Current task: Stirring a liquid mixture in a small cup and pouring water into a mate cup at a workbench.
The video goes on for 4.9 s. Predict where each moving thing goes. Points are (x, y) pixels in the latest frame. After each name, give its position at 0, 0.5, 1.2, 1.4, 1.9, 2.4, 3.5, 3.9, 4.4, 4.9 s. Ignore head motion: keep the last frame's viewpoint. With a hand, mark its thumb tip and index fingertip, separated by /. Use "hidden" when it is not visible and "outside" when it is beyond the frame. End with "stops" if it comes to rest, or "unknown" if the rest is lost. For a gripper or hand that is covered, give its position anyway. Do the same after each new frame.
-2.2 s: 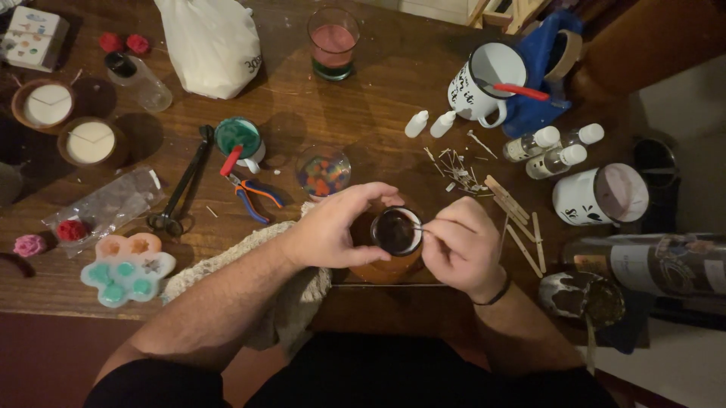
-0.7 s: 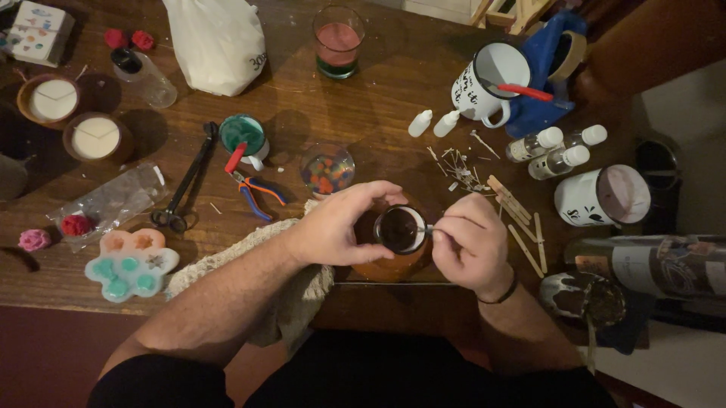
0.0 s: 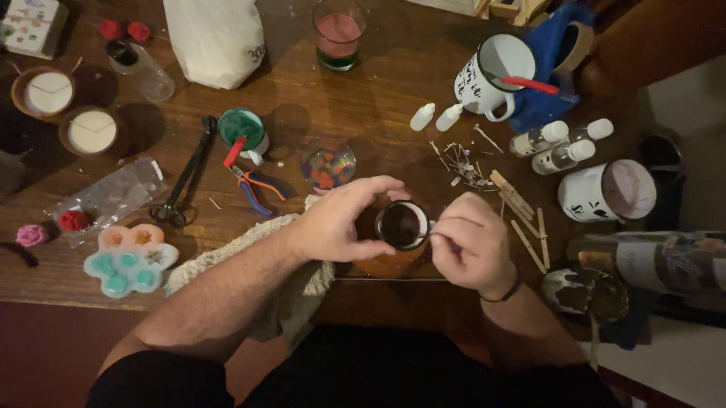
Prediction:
small metal spoon: (424, 235) (428, 221) (428, 217) (430, 214) (430, 222) (421, 233) (419, 230) (418, 232) (426, 226) (419, 224)
right hand: (433, 228)/(431, 235) (450, 214)/(450, 222) (447, 206)/(444, 214) (452, 201)/(453, 208) (456, 210)/(459, 224) (428, 227)/(432, 236) (426, 227)/(425, 234) (426, 227)/(424, 235) (436, 223)/(435, 232) (425, 225)/(426, 232)

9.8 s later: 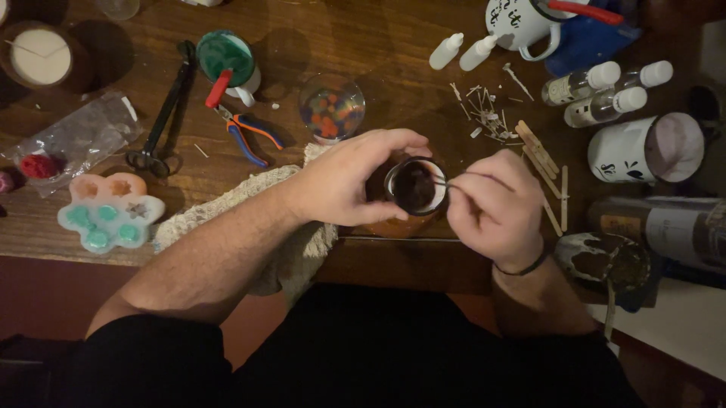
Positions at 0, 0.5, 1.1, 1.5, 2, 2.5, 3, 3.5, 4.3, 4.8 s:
pink wax rose: (6, 180) (6, 180) (6, 180) (6, 180) (6, 180) (3, 183) outside hidden hidden outside
red wax rose: (40, 165) (40, 165) (40, 165) (40, 165) (40, 165) (40, 165) (40, 165) (40, 165) (40, 165) outside
left hand: (410, 219)/(423, 140) (409, 217)/(423, 140) (405, 233)/(422, 136) (355, 236)/(389, 174) (127, 253)/(134, 230) outside outside outside outside outside
right hand: (458, 182)/(453, 189) (452, 188)/(452, 197) (477, 194)/(505, 195) (374, 334)/(374, 308) (280, 273)/(289, 249) (288, 264)/(289, 247) (297, 260)/(297, 243) (296, 262)/(294, 247) (286, 262)/(285, 251) (289, 259)/(287, 248)

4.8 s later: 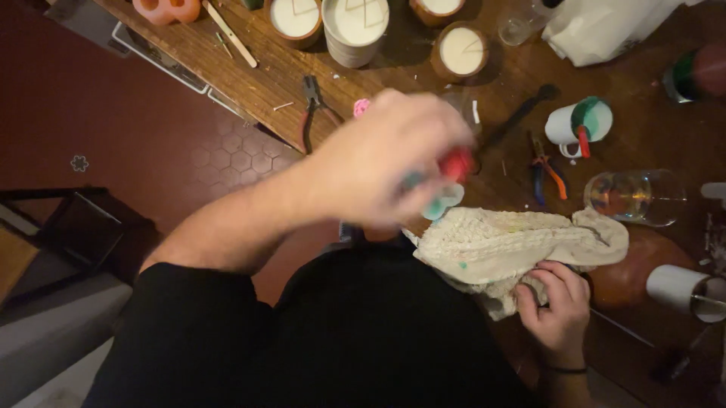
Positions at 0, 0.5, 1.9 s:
red wax rose: (456, 163) hidden (492, 201)
left hand: (434, 174)/(456, 161) (431, 365)/(500, 333) (522, 317)/(544, 279)
right hand: (523, 283)/(532, 275) (524, 282)/(534, 274) (570, 374)/(580, 355)

